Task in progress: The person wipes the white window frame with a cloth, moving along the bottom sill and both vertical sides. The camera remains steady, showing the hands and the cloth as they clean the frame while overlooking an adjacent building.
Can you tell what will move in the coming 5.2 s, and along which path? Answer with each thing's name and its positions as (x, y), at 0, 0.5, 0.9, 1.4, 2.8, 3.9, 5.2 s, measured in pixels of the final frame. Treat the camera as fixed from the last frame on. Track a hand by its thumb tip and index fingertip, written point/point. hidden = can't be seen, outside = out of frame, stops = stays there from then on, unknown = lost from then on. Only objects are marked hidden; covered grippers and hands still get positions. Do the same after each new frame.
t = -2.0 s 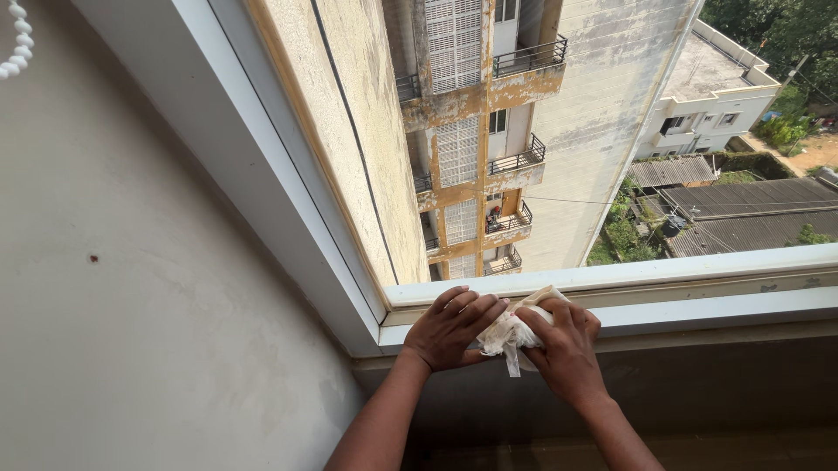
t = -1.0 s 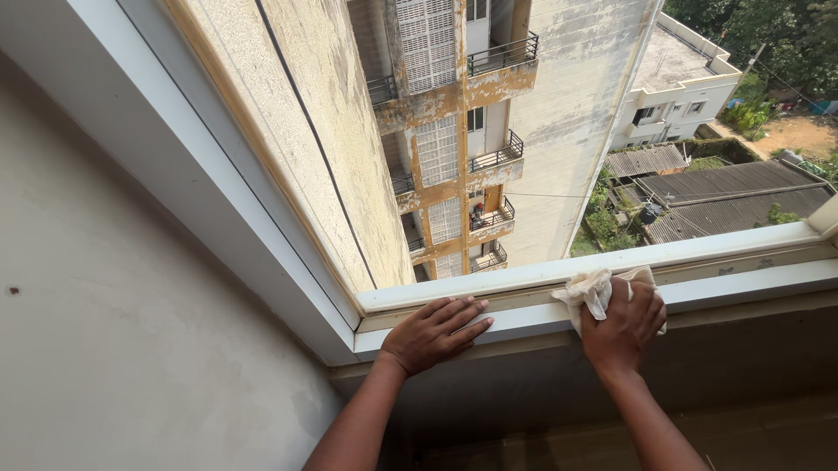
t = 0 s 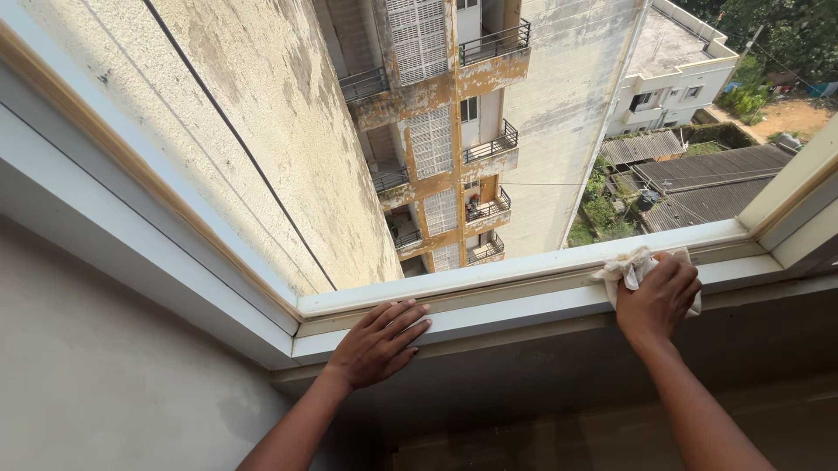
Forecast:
white cleaning cloth: (647, 276) (652, 272) (671, 275) (711, 272) (722, 226) (608, 241) (549, 249)
left hand: (418, 351)/(432, 320) (509, 343)/(535, 305) (506, 347)/(532, 307) (505, 353)/(525, 308) (483, 310)/(496, 278) (485, 312)/(483, 278) (428, 281)/(403, 253)
right hand: (615, 274)/(656, 260) (624, 275)/(666, 249) (643, 280)/(699, 250) (676, 271)/(729, 261) (674, 229)/(743, 201) (570, 259)/(610, 220) (518, 266)/(534, 234)

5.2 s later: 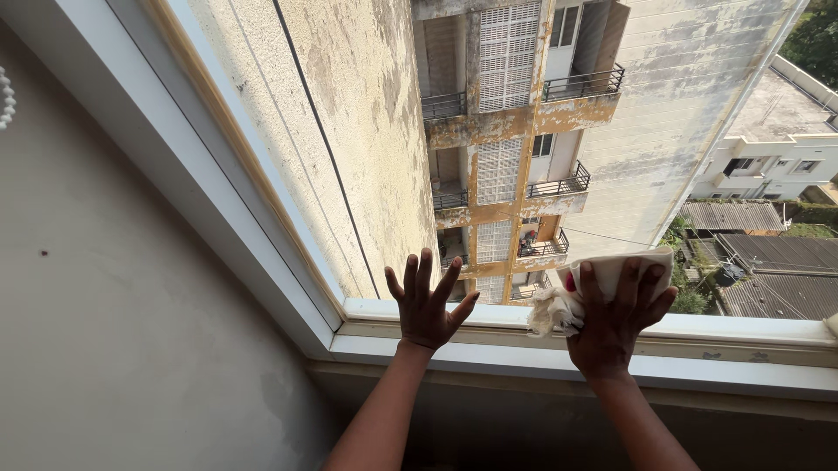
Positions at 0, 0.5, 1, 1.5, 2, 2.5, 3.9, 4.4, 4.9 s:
white cleaning cloth: (605, 288) (583, 270) (555, 279) (538, 295) (539, 260) (531, 248) (485, 223) (449, 241) (444, 228)
left hand: (476, 293)/(458, 261) (494, 314)/(478, 274) (562, 335)/(577, 294) (522, 319)/(533, 287) (507, 283)/(517, 254) (510, 278)/(516, 244) (466, 254)/(461, 214) (432, 277)/(427, 235) (382, 245)/(362, 204)
right hand: (569, 299)/(592, 269) (537, 276)/(581, 248) (533, 318)/(559, 277) (535, 321)/(531, 286) (516, 293)/(527, 253) (508, 282)/(528, 236) (465, 254)/(472, 207) (441, 271)/(439, 230) (420, 257)/(410, 230)

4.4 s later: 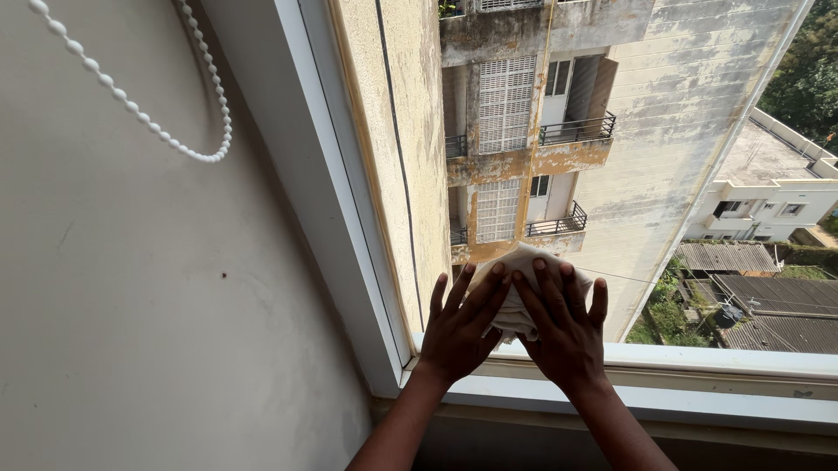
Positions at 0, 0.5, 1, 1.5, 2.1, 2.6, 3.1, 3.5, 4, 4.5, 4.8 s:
white cleaning cloth: (528, 285) (526, 273) (546, 251) (514, 257) (471, 247) (459, 209) (495, 180) (476, 207) (478, 144) (500, 106) (505, 51)
left hand: (509, 322)/(509, 280) (471, 292)/(454, 250) (414, 249)/(408, 218) (422, 250)/(415, 213) (429, 280)/(413, 229) (425, 277)/(413, 232) (419, 270)/(413, 232) (416, 263)/(411, 229) (421, 256)/(414, 225) (473, 176)/(444, 119) (568, 137)/(509, 19)
right hand: (514, 316)/(519, 275) (497, 302)/(492, 275) (509, 280)/(519, 254) (480, 285)/(484, 249) (435, 279)/(425, 246) (422, 241)/(419, 200) (457, 211)/(464, 173) (434, 243)/(427, 201) (439, 194)/(426, 154) (474, 158)/(451, 119) (490, 118)/(492, 68)

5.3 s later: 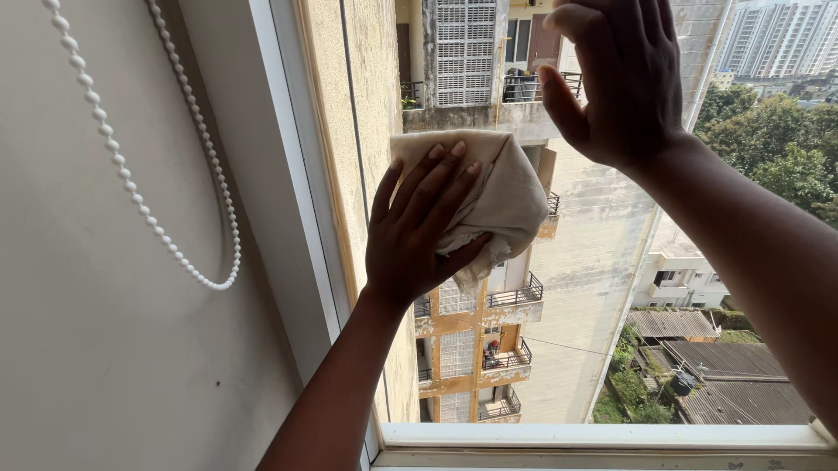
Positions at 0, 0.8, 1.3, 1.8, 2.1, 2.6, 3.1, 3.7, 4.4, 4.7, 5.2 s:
white cleaning cloth: (471, 199) (398, 123) (459, 145) (491, 129) (441, 60) (498, 124) (455, 81) (465, 67) (509, 1) outside (573, 32)
left hand: (495, 235)/(474, 169) (419, 155)/(396, 108) (510, 192)/(492, 130) (529, 194)/(535, 126) (515, 114)/(472, 38) (548, 180)/(541, 104) (514, 132)/(491, 56) (516, 119)/(507, 42) (546, 45)/outside (558, 40)/outside (575, 105)/outside
right hand: (542, 79)/(552, 49) (578, 57)/(582, 29) (581, 59)/(589, 27) (593, 56)/(606, 27) (598, 57)/(602, 31) (602, 59)/(610, 30) (598, 75)/(604, 46) (601, 75)/(610, 52) (603, 69)/(615, 39) (595, 72)/(619, 32) (573, 99)/(608, 14)

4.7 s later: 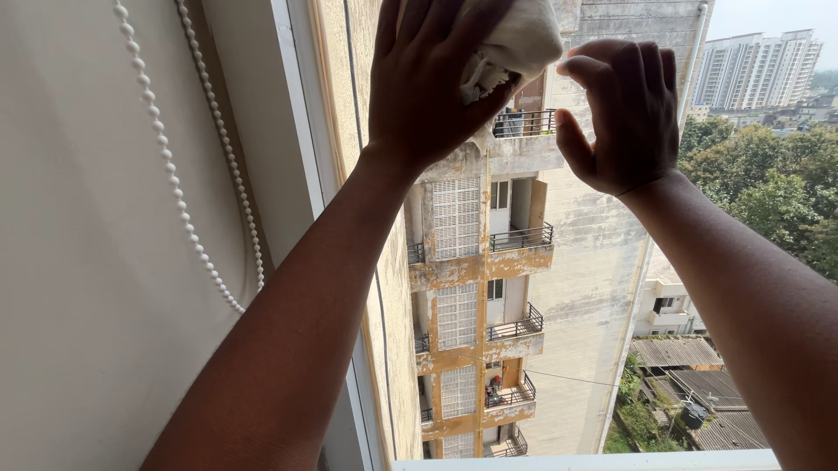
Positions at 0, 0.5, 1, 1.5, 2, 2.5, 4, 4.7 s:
white cleaning cloth: (498, 33) (530, 73) (534, 75) (567, 50) (605, 33) (623, 41) (731, 26) (729, 16)
left hand: (522, 78)/outside (540, 134)/(553, 15) (540, 163)/(554, 45) (540, 122)/outside (521, 63)/outside (520, 77)/outside (505, 70)/outside (482, 66)/outside
right hand: (557, 104)/(574, 70) (537, 130)/(560, 57) (525, 168)/(552, 143) (565, 88)/(548, 40) (610, 71)/(603, 29) (594, 86)/(610, 36) (646, 46)/outside (678, 55)/(679, 5)

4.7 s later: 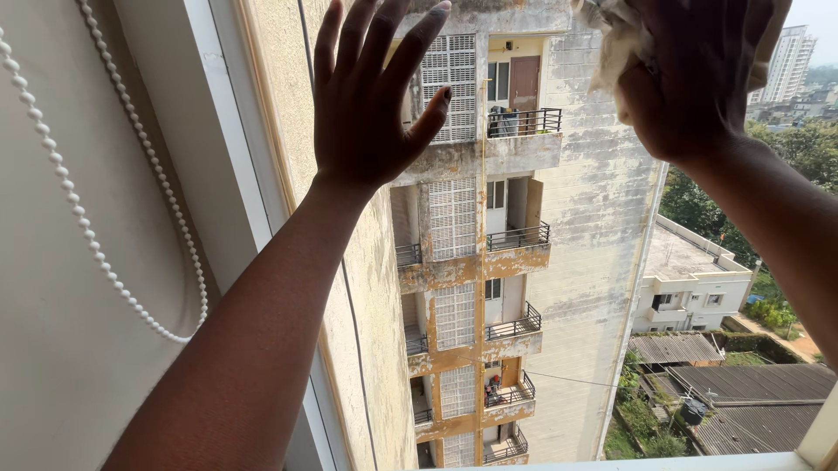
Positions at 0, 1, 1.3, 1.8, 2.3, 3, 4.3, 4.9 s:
white cleaning cloth: (674, 39) (779, 10) (772, 7) outside (828, 28) outside outside outside
left hand: (441, 85)/(437, 9) (593, 82)/(588, 8) (594, 72)/outside (588, 83)/outside (579, 88)/(579, 6) (580, 111)/(562, 32) (609, 164)/(603, 84) (613, 185)/(610, 104)
right hand: (629, 76)/(628, 28) (711, 67)/outside (677, 49)/outside (743, 49)/outside (761, 74)/(779, 10) (811, 96)/outside outside outside

